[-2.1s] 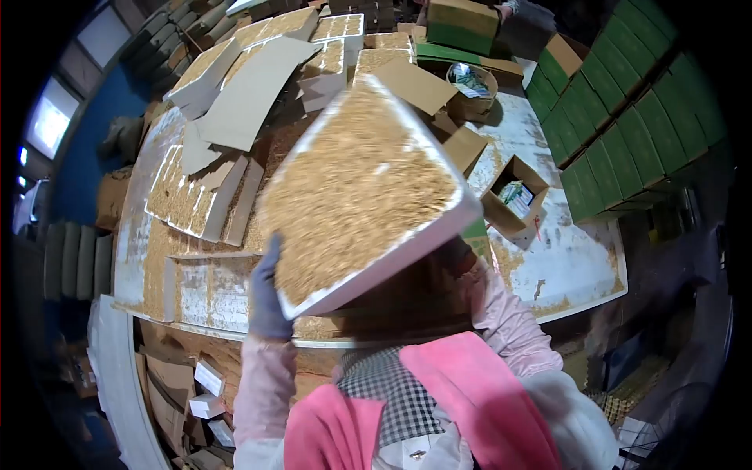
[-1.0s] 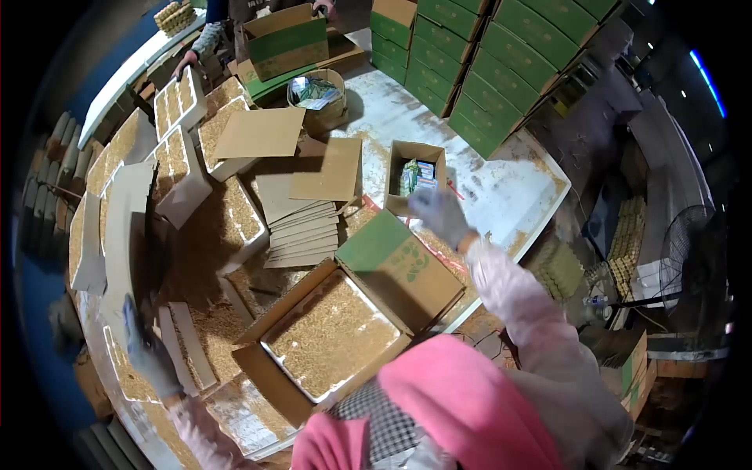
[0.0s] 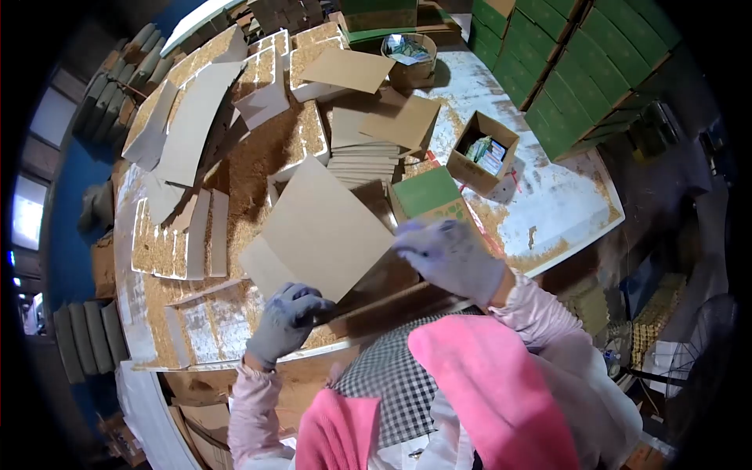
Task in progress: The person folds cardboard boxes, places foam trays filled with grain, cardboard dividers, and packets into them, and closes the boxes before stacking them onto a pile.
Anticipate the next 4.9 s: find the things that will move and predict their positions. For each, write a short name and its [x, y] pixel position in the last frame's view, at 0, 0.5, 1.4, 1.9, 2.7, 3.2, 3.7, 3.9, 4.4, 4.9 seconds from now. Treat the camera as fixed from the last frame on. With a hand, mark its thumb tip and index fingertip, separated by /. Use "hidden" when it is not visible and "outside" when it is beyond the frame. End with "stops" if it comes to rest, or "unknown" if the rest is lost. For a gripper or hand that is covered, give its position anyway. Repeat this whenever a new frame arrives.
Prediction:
green and brown cardboard box: [367, 288] [367, 288] [545, 184] [560, 190] stops
cardboard divider sheet: [317, 235] [350, 273] [536, 193] [566, 197] stops
green and brown cardboard box: [430, 202] [430, 202] [430, 202] [444, 219] [371, 211] [371, 212] [382, 242] [374, 238] [327, 242] [368, 247]
left hand: [315, 314]/[329, 306] [255, 284]/[247, 257] [497, 195]/[495, 195] [525, 196]/[513, 179] [268, 306]/[249, 278] [312, 235]/[278, 205] [359, 263]/[353, 229] [358, 241]/[356, 217] [294, 278]/[274, 255] [215, 294]/[203, 288]
right hand: [403, 254]/[400, 247] [382, 257]/[374, 219] [557, 219]/[560, 213] [492, 274]/[507, 249] [480, 195]/[506, 146] [399, 160]/[414, 122] [464, 181]/[465, 161] [442, 221]/[439, 180] [344, 275]/[325, 237] [424, 200]/[433, 179]

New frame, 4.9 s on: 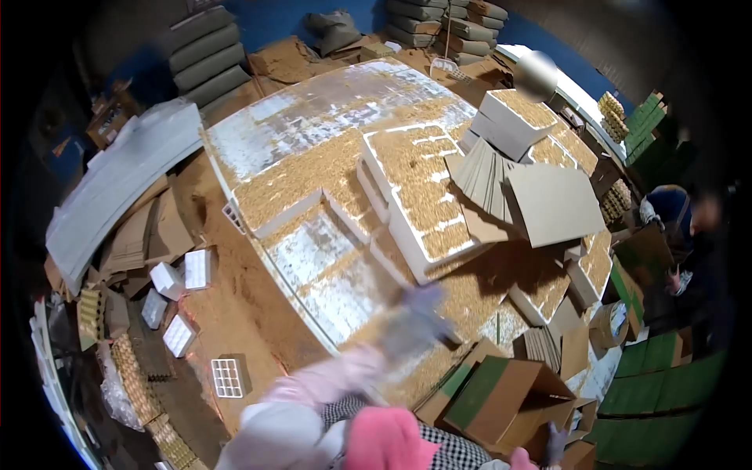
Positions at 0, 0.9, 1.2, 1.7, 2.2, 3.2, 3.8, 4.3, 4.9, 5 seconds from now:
green and brown cardboard box: [511, 409] [508, 412] [508, 411] [511, 410] [542, 419] [533, 413] [538, 421] stops
white foam tray of grain: hidden hidden [313, 174] [302, 179] [362, 269] [498, 405] [498, 405] [498, 405] [498, 405] hidden
cardboard divider sheet: [555, 203] [555, 203] [555, 203] [555, 203] [555, 203] [555, 203] [602, 210] [587, 334] [599, 388] [569, 406]
left hand: [433, 310]/[420, 280] [280, 179]/[279, 181] [291, 186]/[298, 188] [273, 181]/[261, 187] [293, 299]/[304, 296] [546, 388]/[568, 358] [568, 223]/[572, 210] [528, 384]/[526, 367] [542, 419]/[559, 414] [522, 424]/[535, 422]
right hand: [554, 422]/[565, 416] [543, 422]/[551, 420] [553, 418]/[555, 419] [545, 422]/[547, 424] [560, 420]/[555, 417] [551, 423]/[553, 415] [584, 420]/[582, 421] [559, 412]/[559, 410] [549, 423]/[548, 415] [539, 432]/[535, 427]

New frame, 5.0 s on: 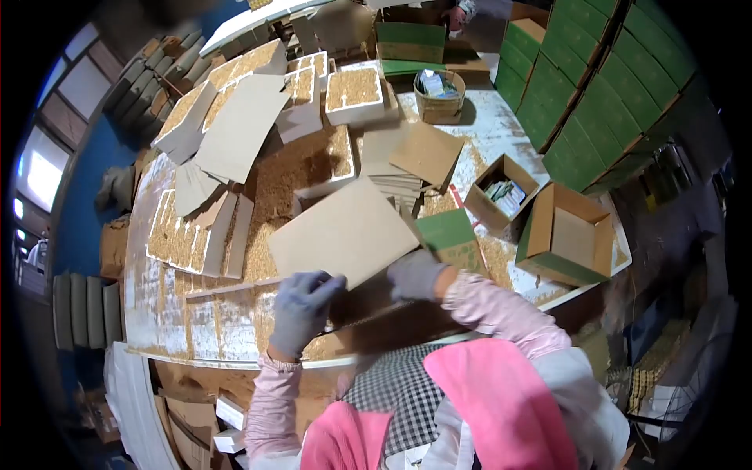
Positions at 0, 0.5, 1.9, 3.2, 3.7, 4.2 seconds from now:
green and brown cardboard box: [364, 294] [364, 294] [584, 230] stops
cardboard divider sheet: [344, 235] [366, 274] [591, 227] stops
green and brown cardboard box: [452, 239] [452, 239] [452, 239] [391, 260] [399, 278] [378, 276]
left hand: [323, 297]/[329, 284] [276, 293]/[260, 262] [560, 224]/[549, 210] [357, 253]/[345, 203] [396, 282]/[378, 250] [273, 274]/[270, 263]
right hand: [394, 271]/[387, 269] [410, 238]/[406, 212] [614, 284]/[606, 271] [415, 243]/[433, 203] [439, 238]/[440, 208] [340, 343]/[336, 316]

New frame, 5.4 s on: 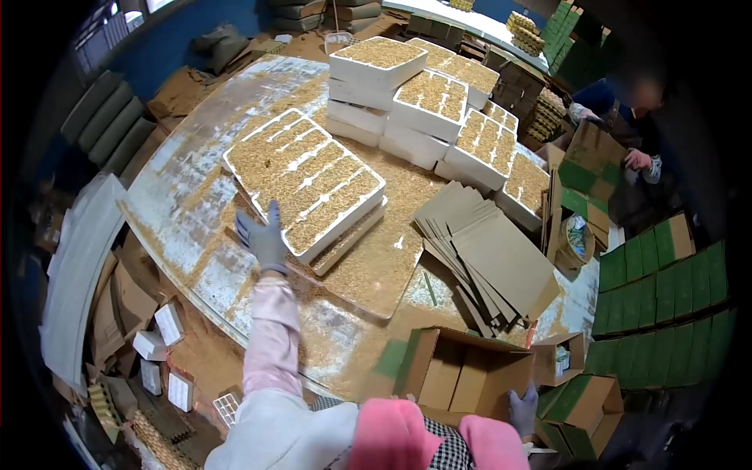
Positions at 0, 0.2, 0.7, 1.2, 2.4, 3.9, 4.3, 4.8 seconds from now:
white foam tray of grain: [331, 209] [329, 208] [320, 256] [507, 383] [490, 382] hidden hidden hidden
cardboard divider sheet: [505, 258] [505, 258] [505, 258] [505, 258] [525, 296] [478, 390] [470, 389] [457, 380]
left hand: [280, 206]/[264, 214] [274, 213]/[276, 210] [253, 260]/[262, 251] [482, 367]/[476, 357] [511, 277]/[523, 268] [462, 429]/[470, 420] [444, 387]/[457, 374] [434, 371]/[434, 330]
right hand: [514, 393]/[520, 377] [515, 392]/[519, 376] [517, 388]/[522, 373] [520, 384]/[518, 370] [559, 364]/[558, 363] [541, 433]/[540, 423] [490, 413]/[496, 393] [506, 402]/[508, 398]

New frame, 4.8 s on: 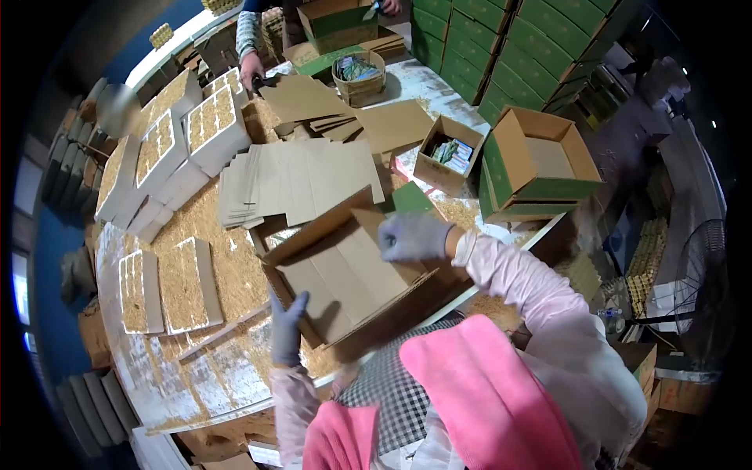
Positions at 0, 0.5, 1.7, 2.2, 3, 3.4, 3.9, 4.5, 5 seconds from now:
green and brown cardboard box: [350, 270] [343, 271] [555, 151] [560, 143] stops
cardboard divider sheet: [350, 280] [350, 280] [578, 149] [570, 144] stops
green and brown cardboard box: [417, 202] [417, 202] [417, 202] [401, 248] [375, 247] [374, 252] [335, 254] [334, 270] [345, 281]
left hand: [303, 300]/[269, 276] [286, 307]/[269, 285] [529, 157]/[514, 139] [346, 265]/[332, 240] [348, 272]/[346, 243] [338, 281]/[343, 262] [292, 267]/[281, 251] [214, 313]/[203, 315] [180, 274]/[186, 270]
right hand: [389, 254]/[393, 247] [384, 277]/[376, 264] [590, 209]/[582, 203] [440, 285]/[460, 243] [374, 226]/[408, 151] [470, 202]/[471, 180] [403, 267]/[397, 229] [393, 223]/[389, 200] [386, 235]/[387, 224]

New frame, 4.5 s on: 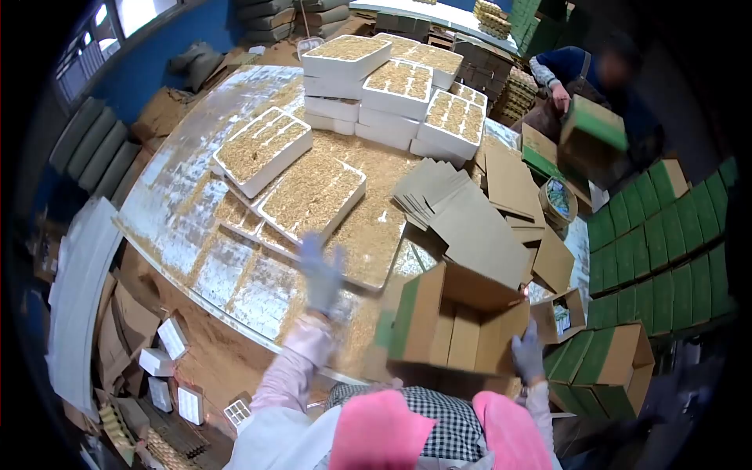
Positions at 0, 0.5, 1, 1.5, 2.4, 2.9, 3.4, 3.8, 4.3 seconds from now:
green and brown cardboard box: [458, 325] [467, 343] [472, 335] [459, 336] stops
white foam tray of grain: [311, 197] [343, 207] [452, 264] [465, 333] [453, 340] [453, 340] [453, 340] [453, 340] hidden
cardboard divider sheet: hidden hidden hidden hidden [509, 304] [473, 269] [472, 266] [467, 272] [463, 333]
left hand: [337, 253]/[319, 239] [340, 192]/[339, 192] [476, 298]/[471, 292] [448, 325]/[443, 322] [471, 325]/[492, 299] [444, 311]/[455, 293] [438, 313]/[444, 292] [426, 317]/[439, 296] [444, 373]/[453, 368]
right hand: [517, 335]/[530, 320] [509, 339]/[510, 331] [509, 321]/[499, 327] [509, 344]/[505, 332] [520, 328]/[522, 322] [555, 307]/[557, 308] [553, 316]/[552, 315] [558, 316]/[560, 314] [521, 352]/[526, 339]

